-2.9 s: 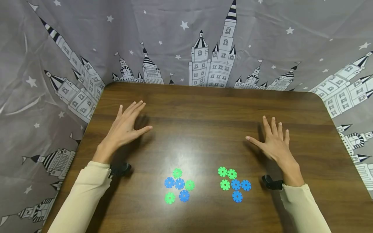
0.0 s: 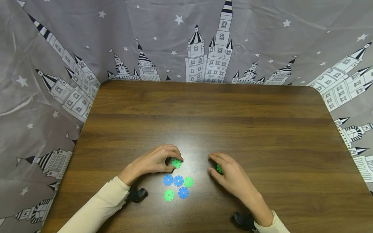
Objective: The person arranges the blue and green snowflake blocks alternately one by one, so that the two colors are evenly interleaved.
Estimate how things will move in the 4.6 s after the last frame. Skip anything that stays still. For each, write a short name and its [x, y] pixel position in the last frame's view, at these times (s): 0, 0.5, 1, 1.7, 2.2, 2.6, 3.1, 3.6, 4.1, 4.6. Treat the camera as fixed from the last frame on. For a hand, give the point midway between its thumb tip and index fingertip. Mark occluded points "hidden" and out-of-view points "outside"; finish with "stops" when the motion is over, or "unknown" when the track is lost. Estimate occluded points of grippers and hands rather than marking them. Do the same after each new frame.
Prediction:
green snowflake block: [177, 164] [177, 163] [176, 163] [175, 161] [174, 161] [172, 158] [162, 136] [154, 124] stops
blue snowflake block: [178, 181] [178, 181] [178, 181] [176, 183] [178, 184] [179, 182] [184, 176] [192, 171] [196, 169] [202, 161]
left hand: [171, 164] [172, 164] [171, 164] [171, 163] [170, 162] [168, 160] [157, 136] [150, 124] stops
right hand: [203, 162] [181, 177] [169, 180] [169, 182] [170, 183] [171, 181] [175, 176] [183, 172] [187, 169] [193, 162]

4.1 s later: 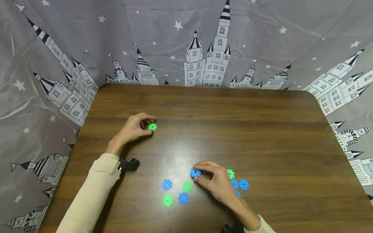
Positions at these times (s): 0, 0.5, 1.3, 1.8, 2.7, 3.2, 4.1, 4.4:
blue snowflake block: [195, 173] [201, 165] [197, 134] [180, 126] [172, 129] [166, 129] [161, 128] [162, 128]
right hand: [186, 173] [192, 165] [188, 135] [172, 126] [164, 130] [157, 129] [153, 128] [154, 128]

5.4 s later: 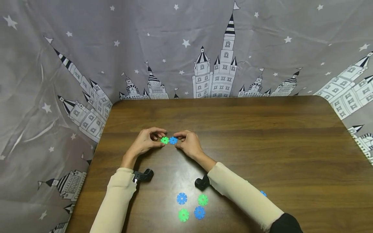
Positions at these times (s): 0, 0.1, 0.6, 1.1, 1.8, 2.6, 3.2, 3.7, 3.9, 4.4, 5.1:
left hand: [158, 138] [158, 138] [158, 138] [163, 137] [167, 139] stops
right hand: [167, 140] [167, 140] [167, 141] [172, 143] [186, 164] [198, 192] [194, 198] stops

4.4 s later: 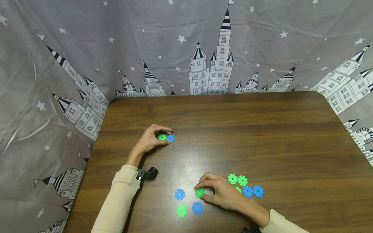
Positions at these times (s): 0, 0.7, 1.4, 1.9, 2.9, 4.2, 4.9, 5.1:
green snowflake block: [200, 193] [200, 193] [199, 190] [196, 179] [186, 153] [179, 141] stops
right hand: [191, 193] [191, 192] [191, 190] [188, 180] [179, 154] [171, 141] stops

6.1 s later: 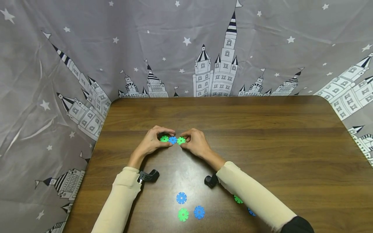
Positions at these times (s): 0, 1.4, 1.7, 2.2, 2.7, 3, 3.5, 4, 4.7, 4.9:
blue snowflake block: [199, 212] [199, 212] [199, 212] [199, 213] [199, 213] [198, 210] [197, 193] [195, 181] [192, 166] [192, 162]
left hand: [167, 138] [175, 140] stops
right hand: [174, 140] [188, 183] [192, 203] [191, 212] [192, 213] [191, 210] [190, 194] [187, 182] [185, 166] [185, 162]

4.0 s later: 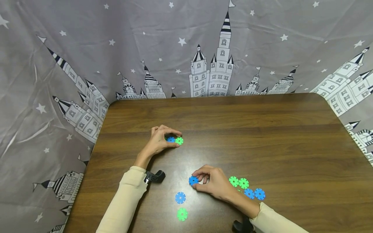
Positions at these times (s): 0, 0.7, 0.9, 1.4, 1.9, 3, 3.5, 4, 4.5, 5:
blue snowflake block: [194, 181] [190, 166] [190, 162] [188, 151] [187, 143] stops
right hand: [185, 181] [183, 166] [183, 161] [181, 150] [180, 143] [180, 141] [181, 139] [185, 139] stops

